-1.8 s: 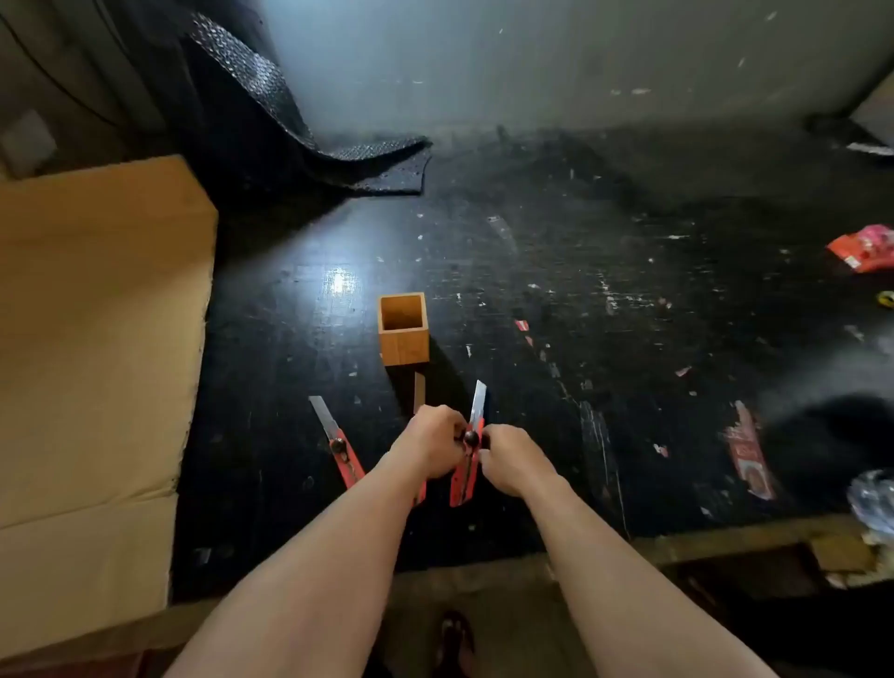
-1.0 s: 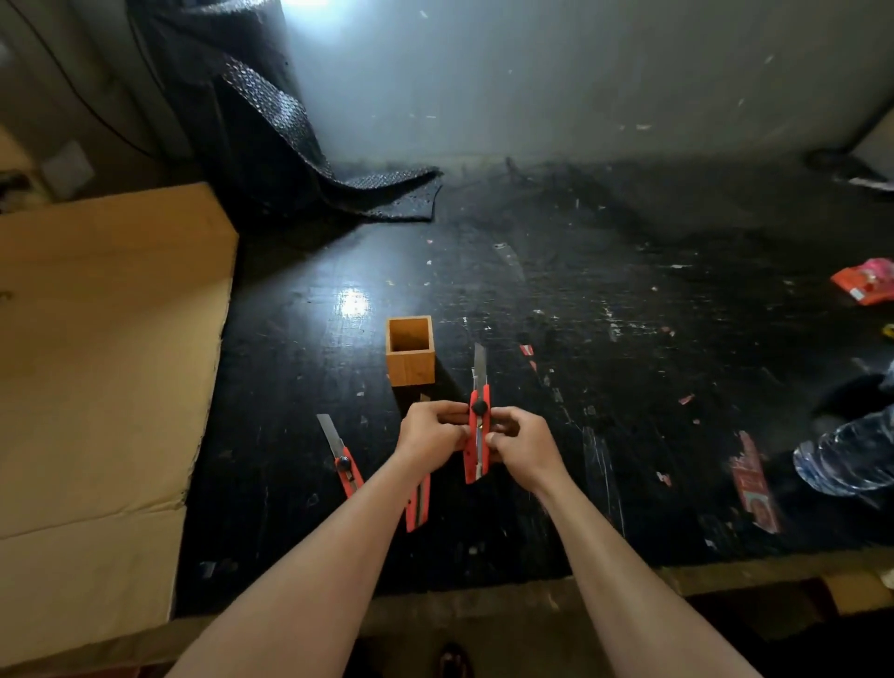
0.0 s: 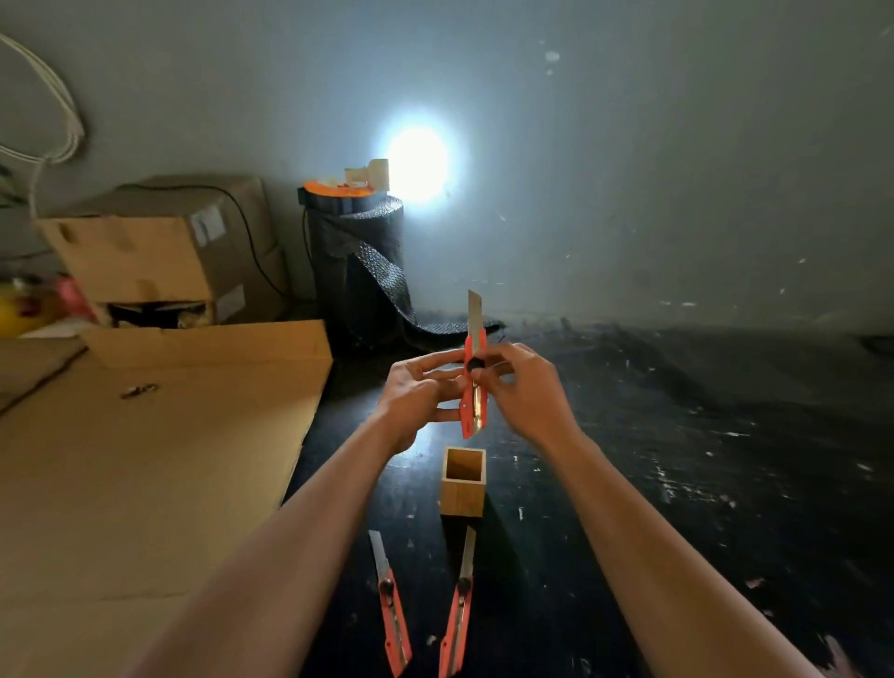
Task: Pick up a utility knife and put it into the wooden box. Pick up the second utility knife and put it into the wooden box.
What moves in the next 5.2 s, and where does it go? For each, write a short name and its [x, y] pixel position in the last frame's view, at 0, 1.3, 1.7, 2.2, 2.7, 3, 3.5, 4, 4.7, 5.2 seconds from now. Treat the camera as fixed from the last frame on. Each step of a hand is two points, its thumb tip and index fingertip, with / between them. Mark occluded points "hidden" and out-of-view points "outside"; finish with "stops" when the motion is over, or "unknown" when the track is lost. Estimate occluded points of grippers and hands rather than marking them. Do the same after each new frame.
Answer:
red utility knife: [474, 380] [480, 353] [480, 350] [471, 363] [464, 392] [474, 408] [470, 455] stops
red utility knife: [460, 608] [460, 608] [460, 608] [460, 608] [460, 608] [460, 608] [460, 608] [460, 608] [459, 606] [465, 582]
left hand: [466, 384]/[471, 360] [471, 359]/[472, 330] [471, 354]/[470, 327] [459, 377]/[463, 347] [452, 398]/[455, 377] [454, 438]/[441, 415] [463, 478]/[455, 451] [459, 484]/[432, 447] [452, 610]/[452, 584] [457, 596]/[460, 572]
right hand: [475, 369]/[477, 354] [476, 392]/[484, 368] [481, 391]/[479, 365] [471, 391]/[476, 369] [468, 369]/[469, 360] [475, 389]/[479, 387] [474, 440]/[473, 439] [485, 446]/[491, 437] [474, 613]/[476, 595] [470, 598]/[471, 580]

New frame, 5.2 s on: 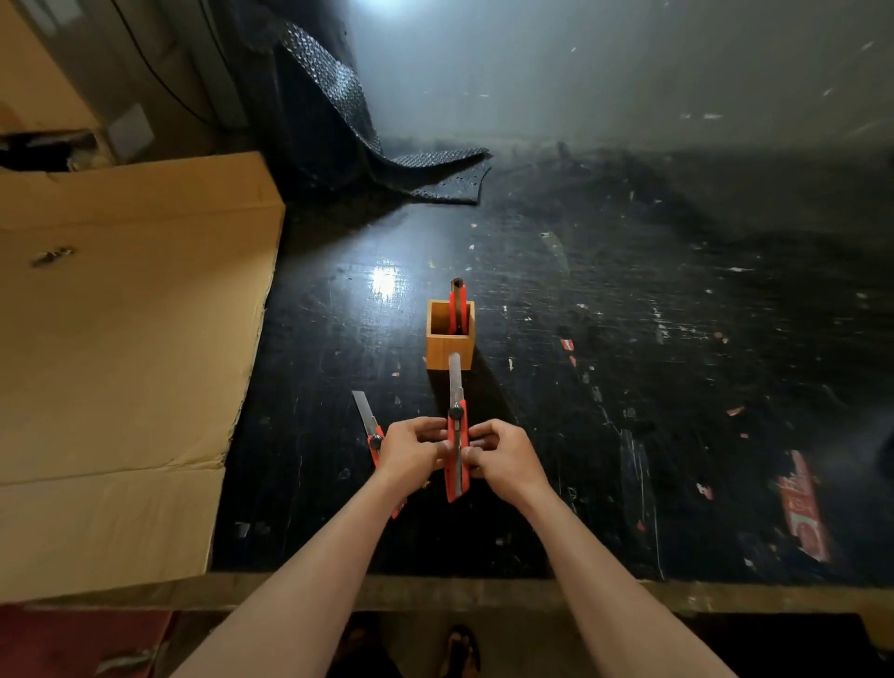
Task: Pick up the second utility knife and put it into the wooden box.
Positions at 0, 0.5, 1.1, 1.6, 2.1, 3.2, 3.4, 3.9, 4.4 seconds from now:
red utility knife: [457, 436] [459, 294] [475, 243] [467, 235] [470, 220] [460, 210] [452, 217] [450, 255] [445, 284]
left hand: [449, 449]/[451, 427] [446, 319]/[451, 288] [458, 262]/[471, 217] [454, 255]/[463, 213] [456, 230]/[458, 190] [442, 218]/[445, 177] [434, 232]/[441, 186] [431, 274]/[435, 246] [441, 330]/[428, 295]
right hand: [463, 450]/[463, 434] [472, 306]/[475, 278] [484, 228]/[475, 197] [475, 275]/[467, 247] [474, 280]/[467, 242] [454, 261]/[463, 239] [444, 262]/[465, 243] [448, 224]/[458, 211] [449, 271]/[454, 264]

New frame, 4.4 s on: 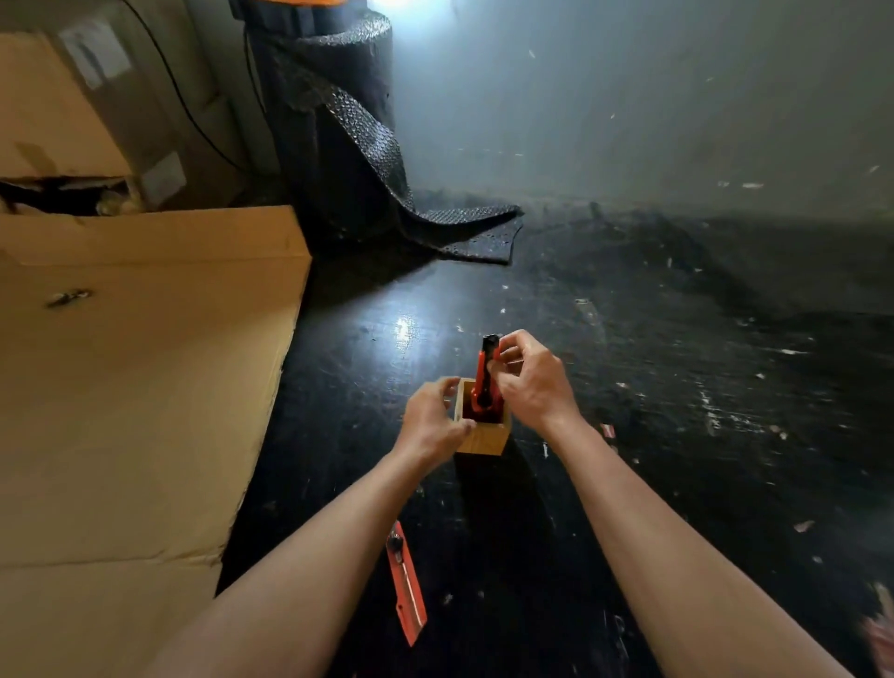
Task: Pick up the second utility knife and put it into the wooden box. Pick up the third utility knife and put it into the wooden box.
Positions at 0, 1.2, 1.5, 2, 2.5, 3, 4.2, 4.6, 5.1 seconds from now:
red utility knife: [485, 375] [493, 403] stops
red utility knife: [402, 573] [402, 573] [399, 578] [417, 574] [463, 469] [532, 392] [529, 357] [533, 354] [536, 352]
left hand: [476, 422]/[462, 379] [413, 516]/[408, 488] [401, 582]/[395, 569] [415, 602]/[418, 570] [448, 497]/[452, 459] [500, 425]/[518, 376] [509, 383]/[506, 312] [502, 379]/[506, 305] [502, 376]/[507, 307]
right hand: [490, 361]/[496, 352] [454, 492]/[454, 481] [423, 588]/[419, 567] [419, 603]/[421, 573] [461, 510]/[468, 467] [544, 362]/[537, 327] [530, 419]/[522, 372] [523, 411]/[528, 375] [518, 412]/[531, 375]

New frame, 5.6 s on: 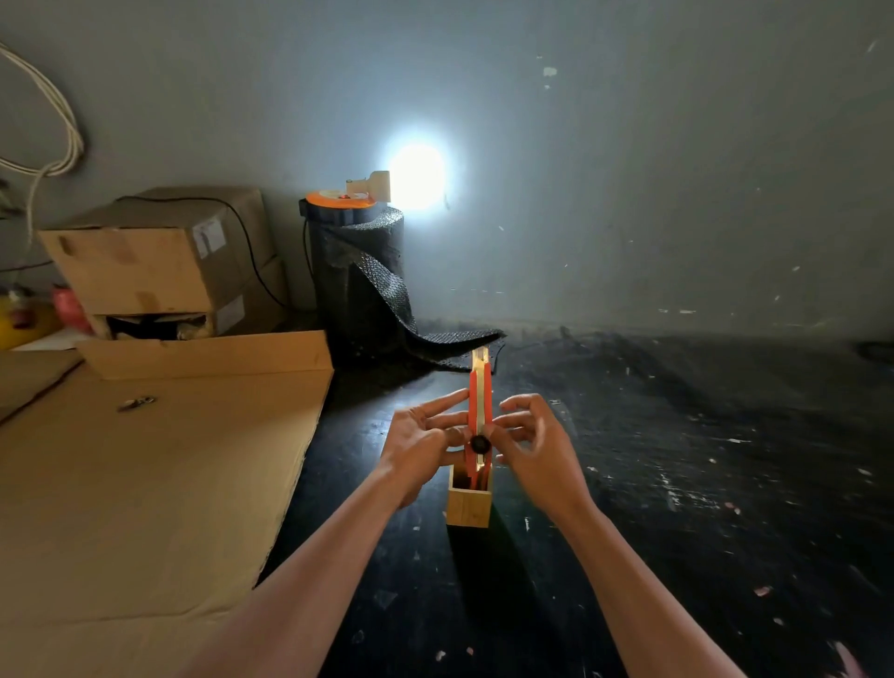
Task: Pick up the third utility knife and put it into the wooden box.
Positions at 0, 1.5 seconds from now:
red utility knife: [479, 410] [470, 458]
left hand: [462, 441]/[470, 396] [456, 486]/[453, 460]
right hand: [481, 427]/[498, 406] [478, 460]/[478, 451]

